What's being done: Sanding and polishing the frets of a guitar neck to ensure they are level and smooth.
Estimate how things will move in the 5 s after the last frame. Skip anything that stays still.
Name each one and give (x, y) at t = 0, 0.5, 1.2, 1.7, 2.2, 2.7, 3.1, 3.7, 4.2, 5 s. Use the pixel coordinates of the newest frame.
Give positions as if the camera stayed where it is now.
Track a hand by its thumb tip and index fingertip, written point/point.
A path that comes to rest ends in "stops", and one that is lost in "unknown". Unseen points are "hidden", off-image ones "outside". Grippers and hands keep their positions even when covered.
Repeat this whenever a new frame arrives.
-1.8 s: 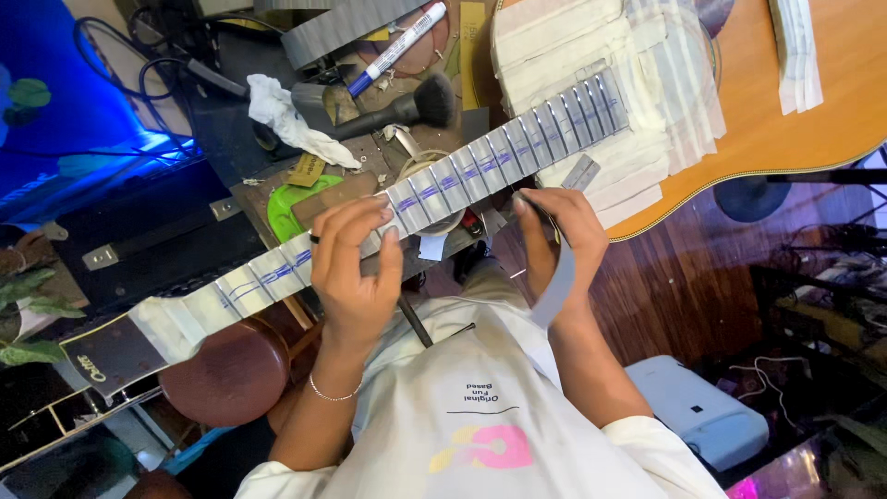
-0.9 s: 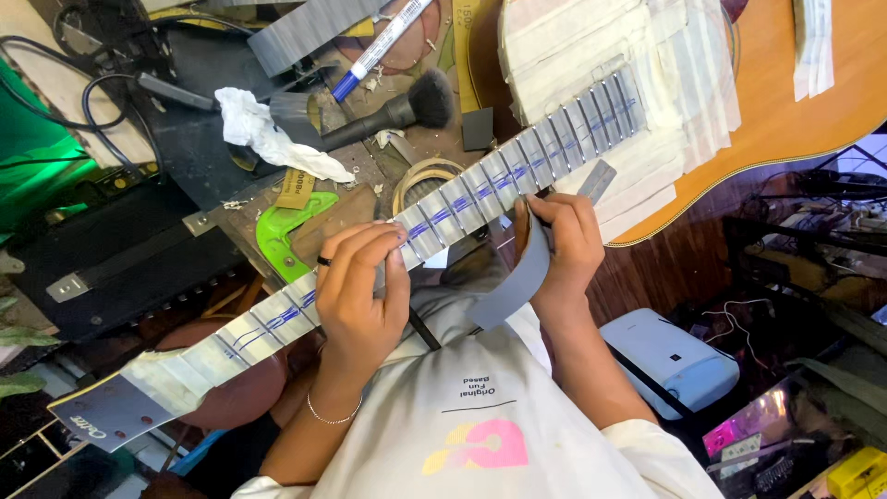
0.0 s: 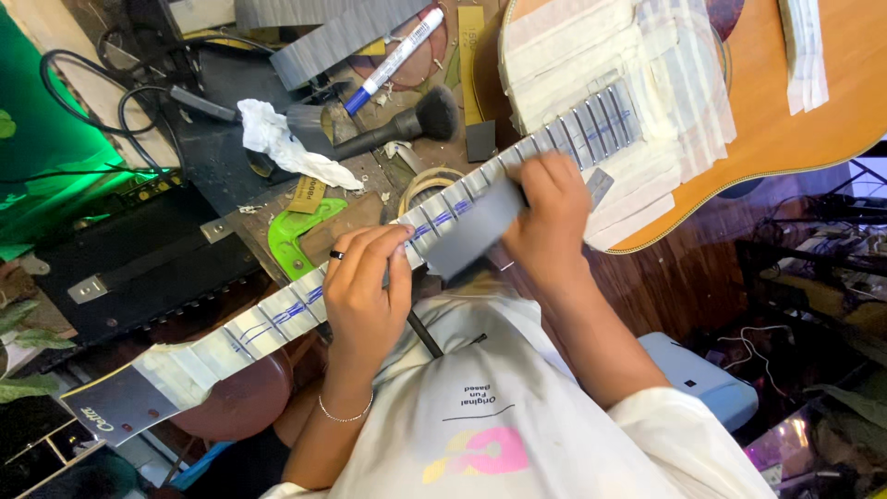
gray sandpaper strip: (484, 222) (476, 203) (477, 202) (491, 225) (507, 259) (494, 242) (466, 193) (510, 257) (490, 237) (491, 230)
left hand: (391, 239)/(408, 230) (399, 239)/(410, 231) (407, 246)/(414, 237) (413, 247)/(418, 238) (408, 247)/(413, 233) (407, 246)/(410, 232) (409, 245)/(411, 232) (409, 244)/(413, 228) (412, 245)/(414, 230) (417, 244)/(421, 229)
right hand: (498, 171)/(509, 174) (503, 165)/(516, 173) (497, 165)/(515, 173) (502, 178)/(522, 185) (516, 202)/(526, 209) (509, 184)/(520, 192) (502, 169)/(512, 175) (512, 201)/(524, 209) (504, 186)/(519, 191) (500, 182)/(518, 187)

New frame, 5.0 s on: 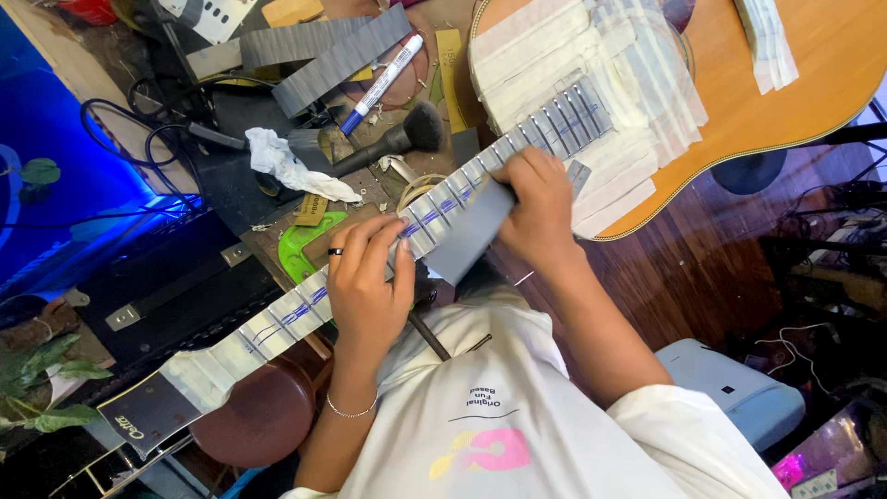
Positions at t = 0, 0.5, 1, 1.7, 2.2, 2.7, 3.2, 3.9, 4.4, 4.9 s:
gray sandpaper strip: (477, 225) (451, 189) (479, 234) (443, 176) (470, 218) (492, 250) (486, 235) (492, 246) (490, 241) (470, 218)
right hand: (481, 180)/(498, 183) (475, 168)/(488, 168) (487, 192)/(501, 190) (474, 162)/(486, 162) (487, 177)/(497, 180) (495, 199)/(507, 201) (490, 190)/(503, 193) (494, 197)/(507, 200) (496, 197)/(507, 199) (485, 174)/(495, 178)

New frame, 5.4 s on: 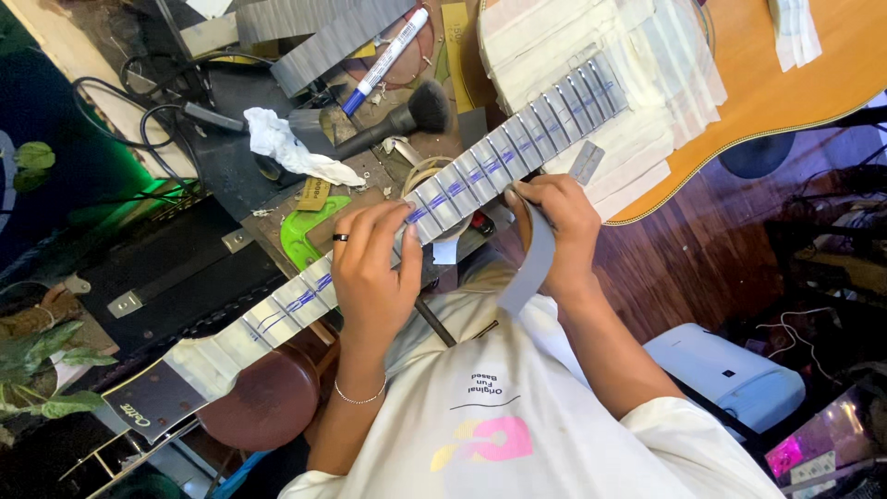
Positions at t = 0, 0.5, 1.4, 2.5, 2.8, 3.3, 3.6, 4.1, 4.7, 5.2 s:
gray sandpaper strip: (536, 249) (496, 180) (511, 209) (500, 200) (475, 169) (498, 207) (480, 175) (522, 222) (494, 181) (497, 199)
right hand: (512, 191)/(516, 192) (483, 148)/(494, 153) (489, 160)/(507, 173) (487, 163)/(508, 167) (480, 144)/(506, 152) (492, 160)/(514, 173) (480, 148)/(503, 157) (498, 169)/(517, 176) (483, 145)/(503, 158) (489, 160)/(507, 165)

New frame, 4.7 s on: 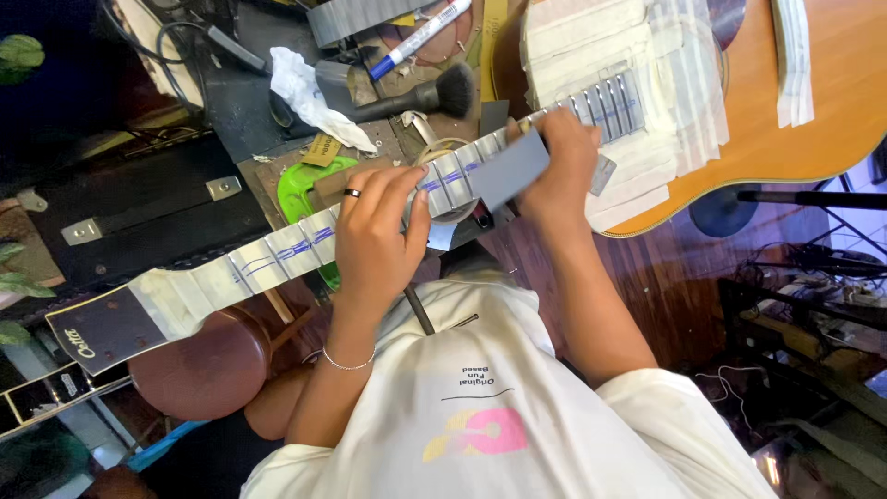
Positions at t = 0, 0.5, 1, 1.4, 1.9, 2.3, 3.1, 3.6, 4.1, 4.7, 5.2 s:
gray sandpaper strip: (514, 166) (515, 183) (527, 215) (523, 205) (507, 171) (501, 160) (501, 162) (562, 236) (498, 193) (505, 211) (496, 197)
right hand: (511, 129)/(528, 145) (515, 143)/(532, 151) (523, 165)/(541, 171) (521, 172)/(541, 175) (515, 154)/(535, 152) (507, 148)/(531, 141) (513, 142)/(533, 142) (550, 175)/(553, 172) (528, 146)/(535, 152) (533, 166)/(539, 170) (539, 170)/(534, 162)

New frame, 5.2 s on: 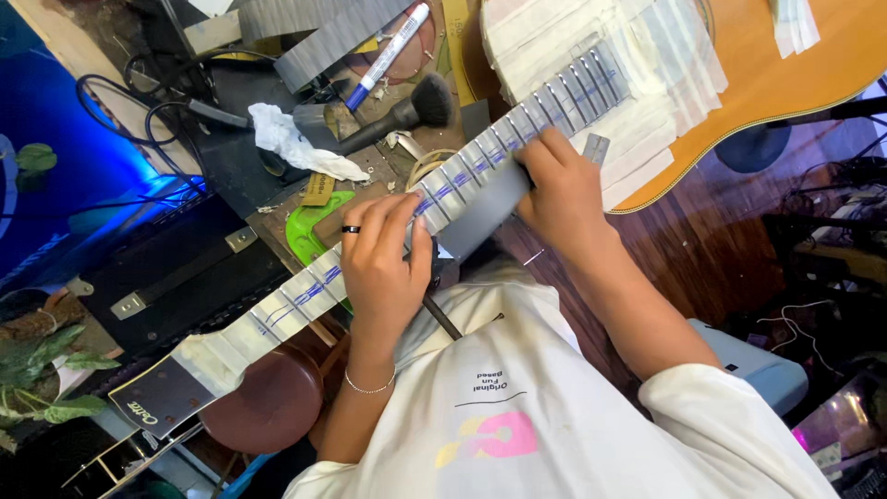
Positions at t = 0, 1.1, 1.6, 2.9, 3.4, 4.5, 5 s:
gray sandpaper strip: (489, 205) (501, 220) (489, 205) (464, 168) (466, 179) (460, 166) (487, 207)
right hand: (526, 169)/(519, 163) (539, 180)/(528, 176) (534, 176)/(519, 170) (521, 154)/(512, 147) (523, 161)/(514, 155) (523, 148)/(510, 143) (525, 167)/(522, 164)

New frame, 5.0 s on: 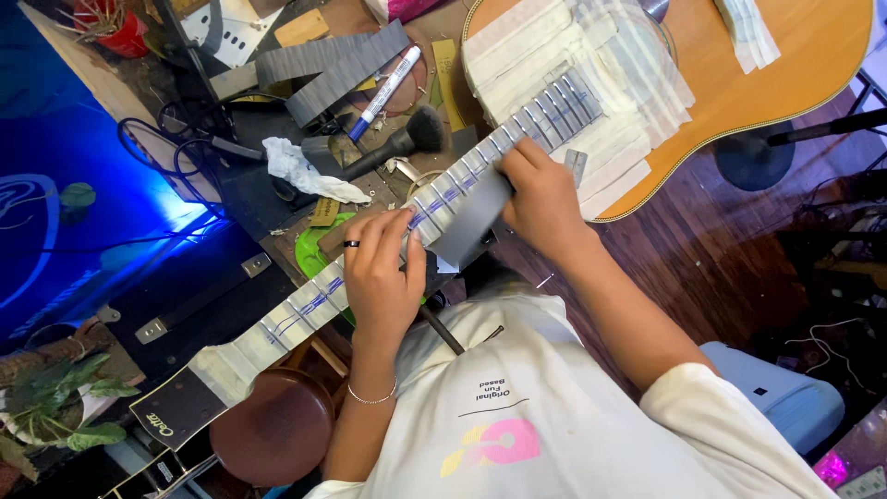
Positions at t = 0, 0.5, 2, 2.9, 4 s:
gray sandpaper strip: (477, 215) (498, 252) (450, 177) (541, 283) (636, 301)
left hand: (413, 230)/(413, 209) (412, 226)/(409, 205) (410, 227)/(394, 193) (409, 226)/(404, 199) (562, 293)/(555, 276)
right hand: (510, 177)/(507, 174) (512, 207)/(516, 210) (499, 165)/(489, 154) (518, 262)/(525, 260) (582, 296)/(581, 290)

